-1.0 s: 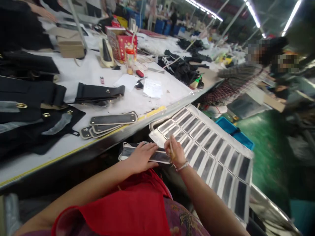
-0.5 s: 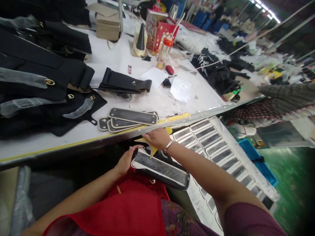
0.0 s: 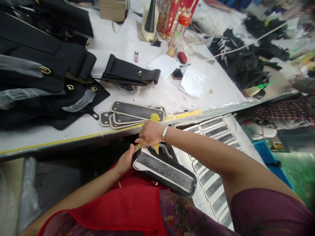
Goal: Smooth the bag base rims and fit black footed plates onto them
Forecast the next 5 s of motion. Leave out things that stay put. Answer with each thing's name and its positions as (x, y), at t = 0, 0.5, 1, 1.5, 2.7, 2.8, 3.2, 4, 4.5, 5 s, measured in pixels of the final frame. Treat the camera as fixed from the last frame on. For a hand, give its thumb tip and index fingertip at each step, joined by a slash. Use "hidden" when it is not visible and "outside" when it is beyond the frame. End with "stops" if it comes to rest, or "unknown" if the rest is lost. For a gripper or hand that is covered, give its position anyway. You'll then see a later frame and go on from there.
yellow plastic scraper: (153, 133) (155, 139) (157, 141) (160, 150) (174, 198) (167, 196) (144, 184) (134, 174) (135, 175) (119, 174)
left hand: (134, 144)/(146, 148) (140, 148)/(145, 156) (141, 149)/(145, 156) (144, 149)/(148, 153) (145, 154)/(148, 151) (144, 155)/(146, 152) (133, 147)/(146, 146) (132, 141)/(147, 141) (141, 141)/(148, 143) (154, 153)/(153, 142)
right hand: (136, 142)/(144, 139) (138, 145)/(145, 143) (139, 146)/(147, 145) (143, 147)/(150, 149) (171, 201)/(167, 196) (162, 201)/(161, 197) (142, 186)/(142, 190) (139, 167)/(134, 172) (142, 168)/(137, 174) (136, 172)/(129, 171)

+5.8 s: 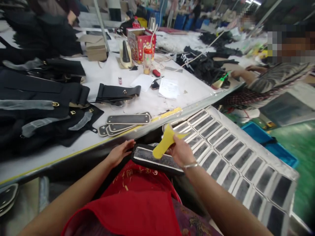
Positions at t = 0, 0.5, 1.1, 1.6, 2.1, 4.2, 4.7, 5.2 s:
black handbag: (157, 159) (158, 158) (159, 162) (162, 160) (161, 161) (164, 154) (166, 154) (162, 155)
yellow plastic scraper: (166, 140) (159, 104) stops
black footed base plate: (128, 119) (128, 119) (128, 119) (128, 119) (128, 119) (158, 161) (158, 159) (153, 160)
left hand: (129, 139)/(136, 140) (138, 146)/(140, 144) (138, 167)/(146, 147) (140, 162)/(149, 143) (140, 166)/(148, 141) unknown
right hand: (173, 134)/(169, 135) (172, 126)/(170, 128) (183, 182)/(183, 157) (183, 177)/(181, 156) (183, 176)/(181, 157) (191, 166)/(195, 174) (189, 164)/(192, 171) (188, 164)/(193, 172)

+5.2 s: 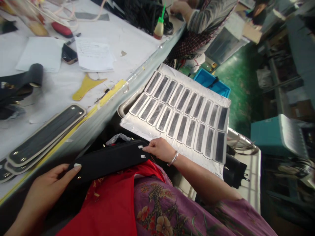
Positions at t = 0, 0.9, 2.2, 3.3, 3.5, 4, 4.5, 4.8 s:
black handbag: (113, 155) (107, 154) (110, 161) (110, 155) (108, 155) (101, 158) (98, 156) (98, 155)
left hand: (81, 166)/(78, 172) (70, 165)/(73, 173) (148, 164)/(143, 143) (150, 158)/(143, 142) (141, 165)/(136, 141) (59, 171)/(66, 178) (68, 173)/(70, 179) (68, 173)/(67, 180)
right hand: (145, 149)/(153, 154) (139, 148)/(150, 153) (144, 150)/(151, 153) (145, 149)/(152, 147) (144, 148)/(149, 146) (79, 189)/(72, 159) (78, 187)/(75, 157) (79, 188)/(76, 157)

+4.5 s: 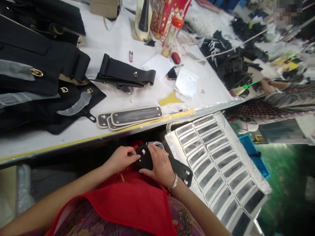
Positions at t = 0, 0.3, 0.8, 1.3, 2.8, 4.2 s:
black handbag: (166, 160) (167, 159) (166, 162) (166, 163) (161, 163) (164, 170)
left hand: (141, 156)/(135, 160) (141, 156)/(135, 160) (140, 156)/(132, 160) (139, 158)/(132, 160) (141, 153)/(133, 156) (166, 164)/(159, 155)
right hand: (139, 171)/(147, 147) (140, 172)/(147, 147) (138, 174)/(147, 145) (136, 167)/(144, 147) (152, 158)/(157, 147) (204, 171)/(195, 168)

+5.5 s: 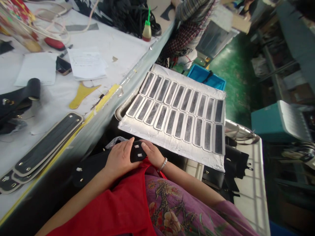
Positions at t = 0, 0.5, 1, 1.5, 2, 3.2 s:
black handbag: (106, 159) (102, 157) (102, 160) (100, 157) (87, 175) (94, 160)
black footed base plate: (108, 162) (106, 161) (106, 161) (100, 163) (88, 170) (96, 166)
left hand: (141, 160)/(135, 139) (137, 161)/(130, 140) (74, 174)/(68, 182) (67, 174)/(61, 184) (59, 177)/(66, 171) (69, 179)/(65, 189)
right hand: (143, 143)/(139, 141) (140, 142)/(137, 140) (103, 179)/(102, 149) (85, 182)/(79, 156) (77, 167)/(80, 149) (71, 189)/(70, 164)

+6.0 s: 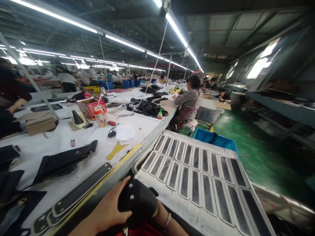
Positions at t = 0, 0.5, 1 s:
black handbag: (138, 208) (59, 219) outside
black footed base plate: (138, 199) (118, 219) outside
right hand: (142, 208)/(139, 205) outside/(86, 205) outside/(71, 223)

